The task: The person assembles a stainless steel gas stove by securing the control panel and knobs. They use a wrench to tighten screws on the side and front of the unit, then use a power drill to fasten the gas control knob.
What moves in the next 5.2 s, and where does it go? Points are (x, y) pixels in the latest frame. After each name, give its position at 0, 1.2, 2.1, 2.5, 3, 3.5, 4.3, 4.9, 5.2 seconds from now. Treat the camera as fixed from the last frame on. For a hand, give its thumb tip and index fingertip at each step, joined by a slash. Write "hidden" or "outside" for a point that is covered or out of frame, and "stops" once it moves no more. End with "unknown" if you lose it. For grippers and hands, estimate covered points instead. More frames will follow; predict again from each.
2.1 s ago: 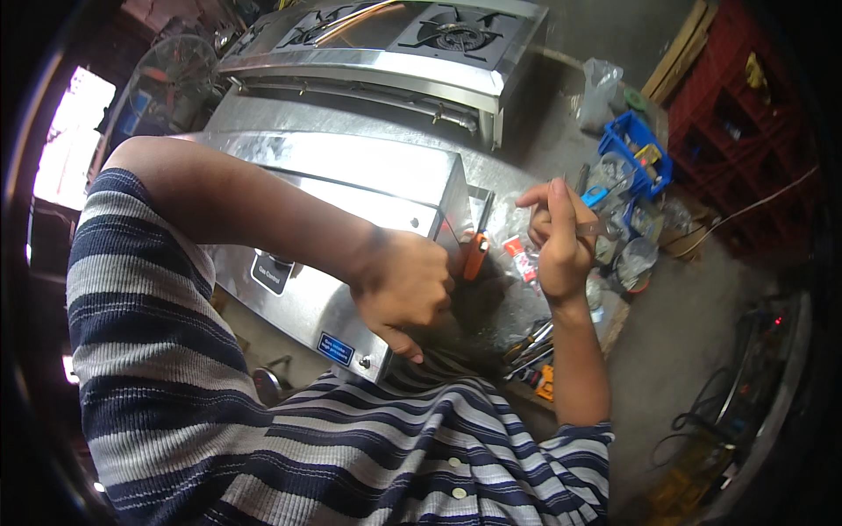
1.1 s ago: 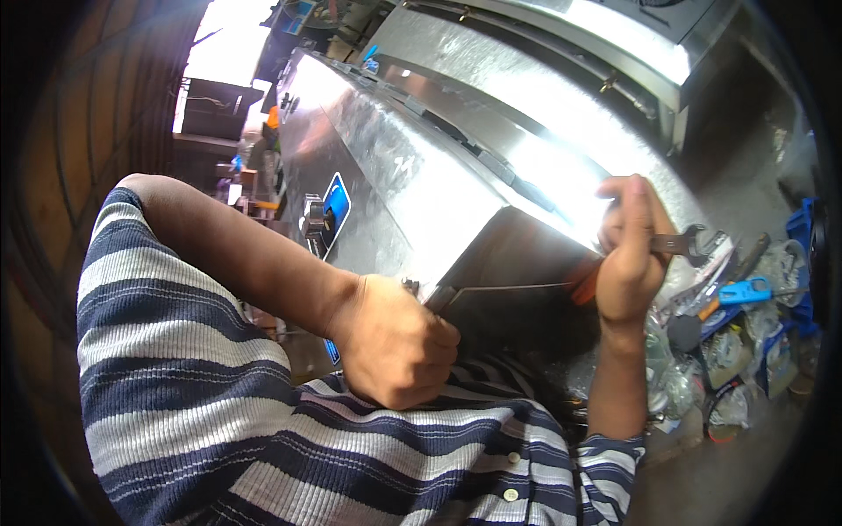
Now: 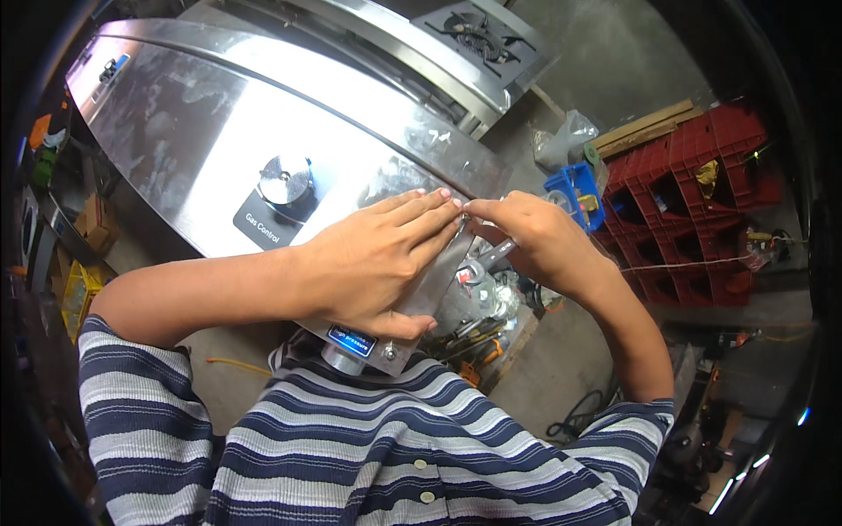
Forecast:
small silver wrench: (497, 252) hidden (531, 220) (542, 204) (542, 260) (520, 245) (504, 250) (473, 267) (462, 280)
left hand: (428, 316)/(449, 217) (315, 299)/(313, 253) (298, 357)/(325, 307) (302, 371)/(335, 312) (366, 359)/(397, 283) (444, 270)/(480, 216) (428, 271)/(453, 217) (408, 235)/(463, 215) (438, 233)/(457, 221)
right hand: (501, 238)/(471, 211) (482, 224)/(503, 229) (495, 235)/(500, 263) (501, 230)/(496, 264) (552, 259)/(555, 265) (532, 263)/(537, 247) (523, 260)/(512, 249) (467, 313)/(473, 272) (447, 320)/(461, 279)

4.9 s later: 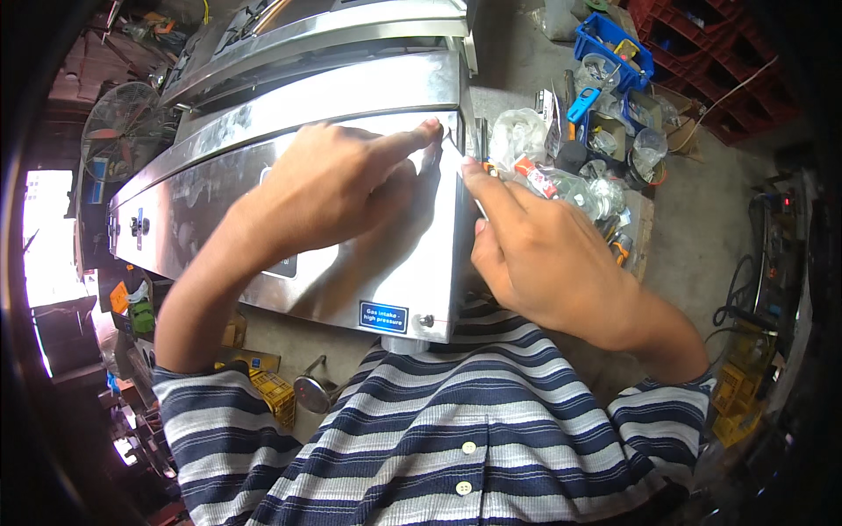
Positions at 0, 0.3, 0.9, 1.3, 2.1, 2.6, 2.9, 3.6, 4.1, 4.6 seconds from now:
small silver wrench: (466, 171) (459, 191) (572, 114) (579, 107) (530, 139) (569, 197) (601, 196) (418, 252) (384, 298) (449, 228)
left hand: (388, 180)/(429, 129) (402, 162)/(423, 139) (415, 134)/(431, 124) (399, 136)/(414, 122) (384, 148)/(398, 133) (375, 181)/(392, 165) (300, 247)/(291, 233) (281, 277)/(263, 263) (258, 280)/(245, 278) (252, 247)/(242, 242)
right hand: (490, 223)/(471, 177) (470, 241)/(455, 191) (604, 160)/(581, 131) (606, 150)/(587, 137) (537, 168)/(521, 155) (565, 189)/(551, 200) (577, 175)/(551, 216) (394, 253)/(425, 225) (380, 282)/(410, 259) (422, 177)/(435, 162)

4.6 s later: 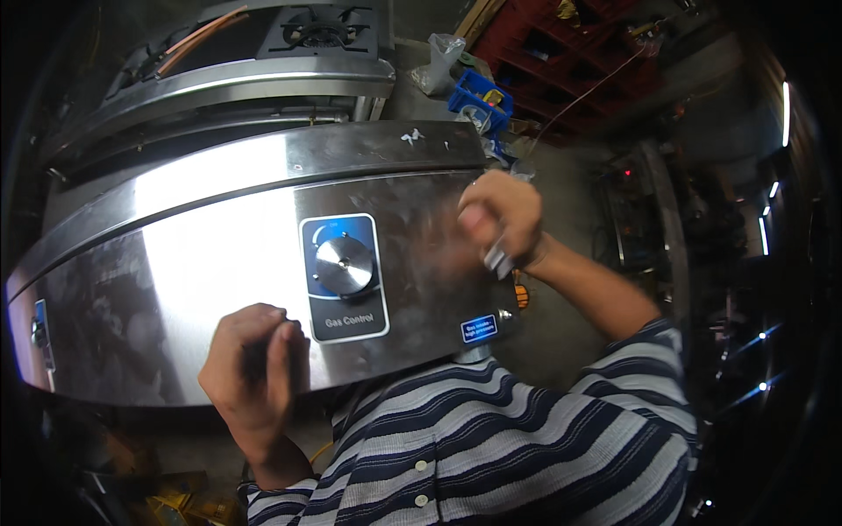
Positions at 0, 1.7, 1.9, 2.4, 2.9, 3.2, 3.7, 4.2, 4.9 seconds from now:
small silver wrench: (497, 254) (622, 117) (541, 178) hidden hidden hidden hidden hidden hidden
small metal screw: hidden hidden hidden hidden hidden hidden hidden (348, 248) (349, 273)
left hand: (284, 325)/(276, 319) (453, 287)/(452, 281) (486, 307)/(484, 293) (459, 327)/(459, 315) (415, 331)/(410, 316) (357, 362)/(353, 349) (349, 365)/(352, 356) (331, 328)/(327, 316) (324, 343)/(312, 334)
right hand: (467, 221)/(470, 209) (623, 93)/(591, 152) (534, 170)/(520, 206) (443, 258)/(442, 250) (449, 248)/(452, 240) (450, 247)/(451, 239) (504, 201)/(496, 184) (362, 249)/(352, 237) (373, 275)/(352, 263)

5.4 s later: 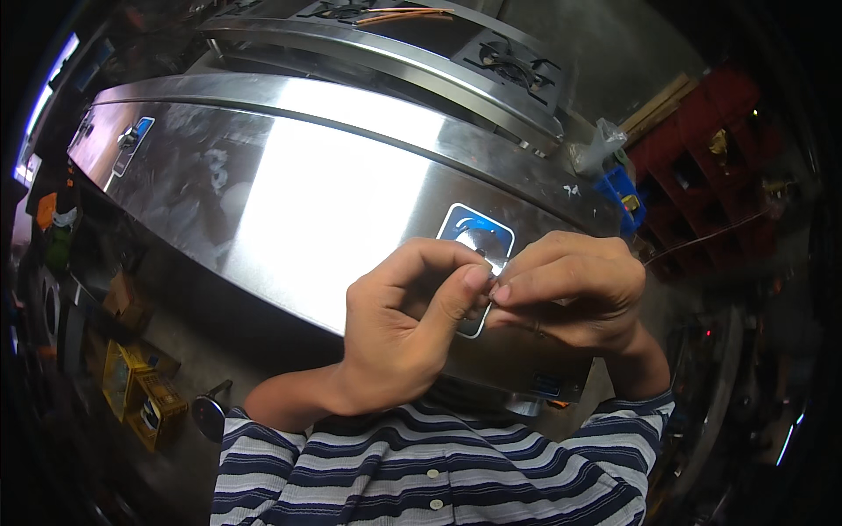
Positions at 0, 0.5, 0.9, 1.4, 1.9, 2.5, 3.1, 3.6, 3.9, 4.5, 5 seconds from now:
orange cordless drill: (558, 402) (558, 402) (558, 402) (558, 402) (558, 402) (558, 402) (558, 402) (558, 402) (570, 392) (584, 412) (620, 420)
small metal screw: (492, 283) (491, 300) hidden hidden hidden (472, 246) hidden hidden hidden hidden hidden
left hand: (475, 278)/(481, 265) (481, 311)/(494, 296) (516, 318)/(525, 307) (513, 336)/(516, 300) (392, 287)/(396, 273) (387, 296)/(391, 282) (359, 292)/(362, 264) (335, 228)/(320, 191) (293, 213)/(285, 181) (304, 210)/(290, 180) (291, 214)/(282, 182)
right hand: (493, 327)/(500, 299) (485, 327)/(493, 303) (525, 304)/(546, 301) (528, 290)/(537, 299) (506, 240)/(502, 228) (511, 254)/(484, 249) (640, 276)/(641, 254) (560, 387)/(553, 368) (555, 376)/(545, 370) (576, 411)/(569, 395) (564, 420)/(572, 406)

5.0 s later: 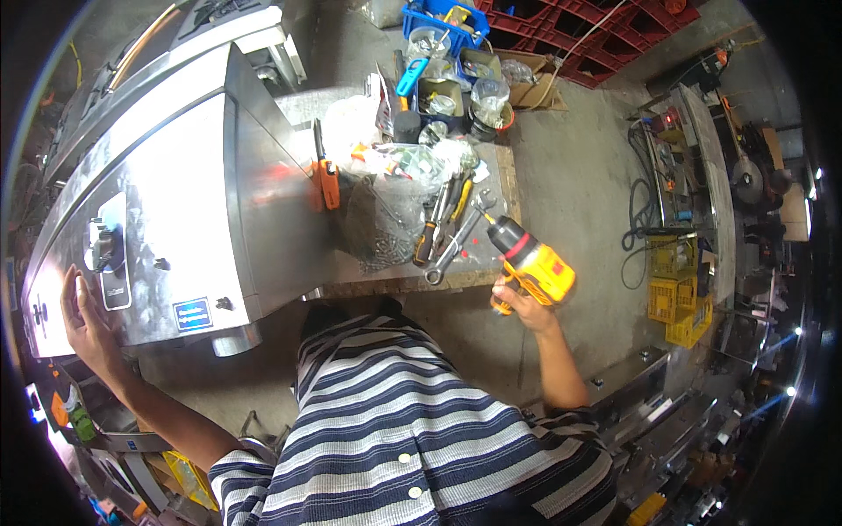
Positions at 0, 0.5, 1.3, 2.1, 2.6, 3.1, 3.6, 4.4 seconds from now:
orange cordless drill: (538, 272) (544, 288) hidden hidden hidden hidden hidden hidden
left hand: (77, 287)/(72, 270) (82, 279)/(78, 263) (111, 250)/(84, 207) (116, 252)/(104, 207) (117, 249)/(104, 206) (118, 246)/(108, 203) (119, 245)/(109, 204) (125, 245)/(119, 201)
right hand: (494, 292)/(498, 269) (486, 284)/(490, 259) (137, 168)/(142, 100) (81, 206)/(82, 156) (84, 200)/(79, 155) (84, 197)/(86, 147) (65, 176)/(69, 147) (51, 189)/(60, 165)

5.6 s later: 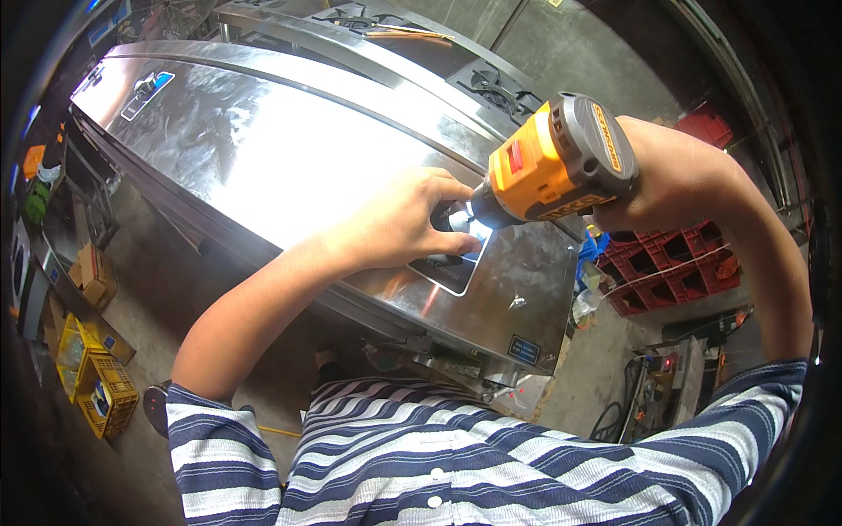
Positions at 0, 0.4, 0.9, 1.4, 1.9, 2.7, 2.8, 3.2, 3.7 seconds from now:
orange cordless drill: (553, 164) (555, 179) (691, 89) outside (174, 19) (199, 21) (201, 22) (203, 24) (191, 29)
left hand: (469, 249)/(474, 203) (455, 248)/(463, 200) (477, 248)/(479, 195) (358, 238)/(358, 170) (140, 100)/(140, 74) (152, 101)/(159, 79) stops
right hand: (605, 213)/(570, 176) (607, 231)/(584, 198) (681, 181)/(669, 111) (415, 34)/outside (164, 54)/(177, 29) (185, 44)/(203, 25) (186, 45)/(206, 24) (190, 46)/(210, 22) (192, 38)/(188, 30)

